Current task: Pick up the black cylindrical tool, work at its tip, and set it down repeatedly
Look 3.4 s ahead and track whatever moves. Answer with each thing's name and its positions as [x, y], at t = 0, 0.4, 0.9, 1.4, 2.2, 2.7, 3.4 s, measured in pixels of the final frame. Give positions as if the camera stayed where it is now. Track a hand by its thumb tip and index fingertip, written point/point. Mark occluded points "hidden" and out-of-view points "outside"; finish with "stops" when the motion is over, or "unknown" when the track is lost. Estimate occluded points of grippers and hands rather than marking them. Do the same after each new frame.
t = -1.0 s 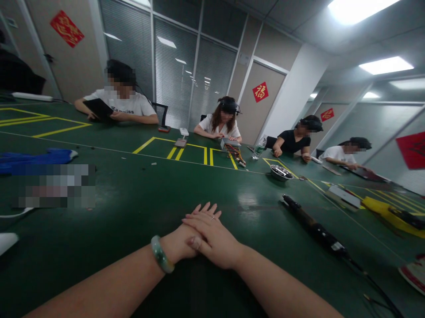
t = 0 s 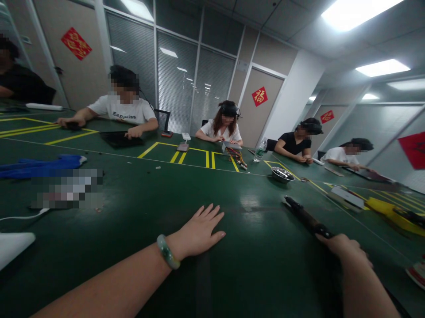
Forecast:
black cylindrical electric screwdriver with cord: [312, 222] [303, 214] [193, 206] [193, 206] [189, 220] [195, 220] [194, 219]
right hand: [317, 229]/[336, 236] [309, 220]/[317, 222] [216, 213]/[217, 203] [240, 239]/[241, 230] [251, 252]/[250, 251] [240, 225]/[241, 226] [238, 231]/[239, 233]

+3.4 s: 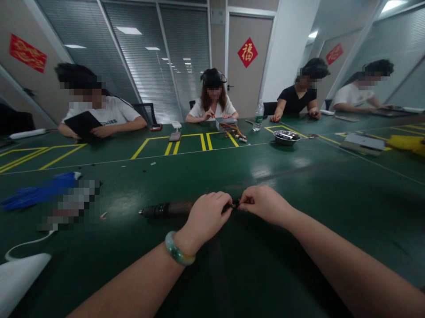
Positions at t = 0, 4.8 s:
black cylindrical electric screwdriver with cord: [183, 208] [323, 196]
left hand: [231, 209]/[231, 206] [229, 218]/[229, 195]
right hand: [241, 206]/[243, 207] [215, 221]/[209, 196]

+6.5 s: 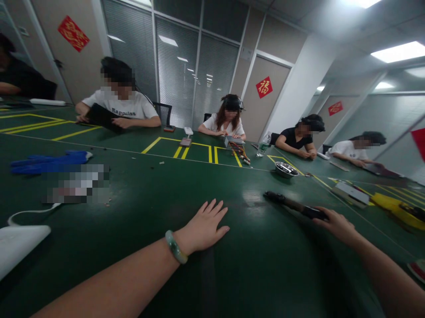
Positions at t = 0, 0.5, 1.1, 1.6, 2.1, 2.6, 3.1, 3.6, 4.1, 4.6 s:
black cylindrical electric screwdriver with cord: [296, 206] [202, 199] [185, 209] [193, 209] [193, 209] [191, 208] [191, 207] [190, 207] [189, 208] [184, 208]
left hand: [229, 229]/[230, 209] [222, 216]/[231, 191] [222, 213]/[227, 202] [224, 220]/[227, 214] [223, 218]/[229, 213] [222, 218]/[227, 215] [223, 218]/[226, 215] [224, 218]/[226, 215] [223, 218]/[226, 214] [222, 218]/[227, 209]
right hand: [316, 218]/[314, 208] [226, 210]/[225, 196] [248, 238]/[245, 225] [246, 228]/[246, 229] [240, 224]/[240, 223] [236, 216]/[235, 218] [234, 216]/[233, 216] [233, 217]/[232, 217] [232, 215]/[231, 215] [230, 215]/[228, 214]

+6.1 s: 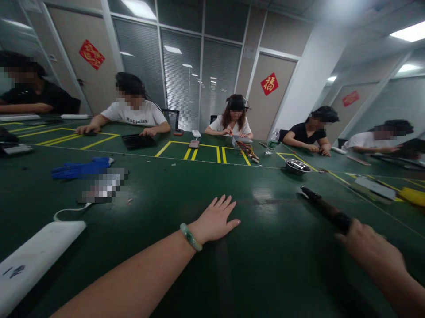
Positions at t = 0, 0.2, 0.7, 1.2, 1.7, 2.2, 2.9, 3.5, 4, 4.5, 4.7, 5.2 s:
black cylindrical electric screwdriver with cord: hidden [334, 214] [334, 214] [334, 214] [334, 214] [334, 214] [334, 214] [334, 214] [334, 214] [331, 211] [326, 208] [227, 203]
left hand: [239, 222]/[238, 203] [239, 224]/[241, 205] [233, 245]/[245, 213] [235, 238]/[246, 216] [232, 244]/[246, 215] [234, 241]/[248, 215] [233, 240]/[246, 213] [234, 240]/[247, 213] [242, 230]/[246, 211] unknown

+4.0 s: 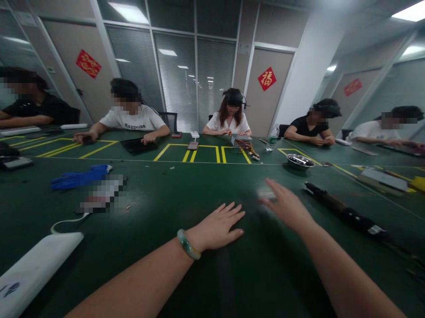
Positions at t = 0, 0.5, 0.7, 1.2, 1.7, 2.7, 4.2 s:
black cylindrical electric screwdriver with cord: [343, 211] [338, 207] [333, 204] [225, 206] [196, 218] stops
right hand: [267, 202]/[271, 184] [341, 213]/[363, 211] [340, 210]/[357, 210] [247, 207]/[247, 198] [245, 224]/[248, 211] [248, 212]/[246, 212] [241, 212]/[241, 212]

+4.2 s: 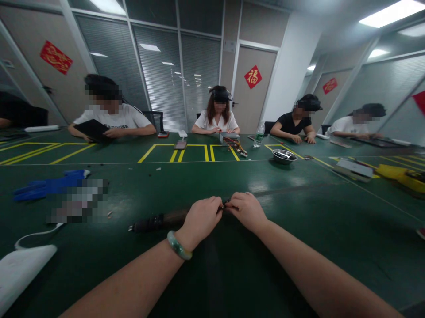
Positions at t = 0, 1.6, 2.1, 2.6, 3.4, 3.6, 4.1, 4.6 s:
black cylindrical electric screwdriver with cord: [179, 217] hidden [319, 203] [319, 203] [319, 196] [312, 194] [203, 210] [189, 216]
left hand: [221, 210]/[221, 210] [231, 224]/[230, 204] [227, 228]/[234, 209] [229, 235]/[233, 209] [230, 227]/[235, 208] [230, 227]/[234, 208] [234, 217]/[236, 192] [230, 215]/[229, 193]

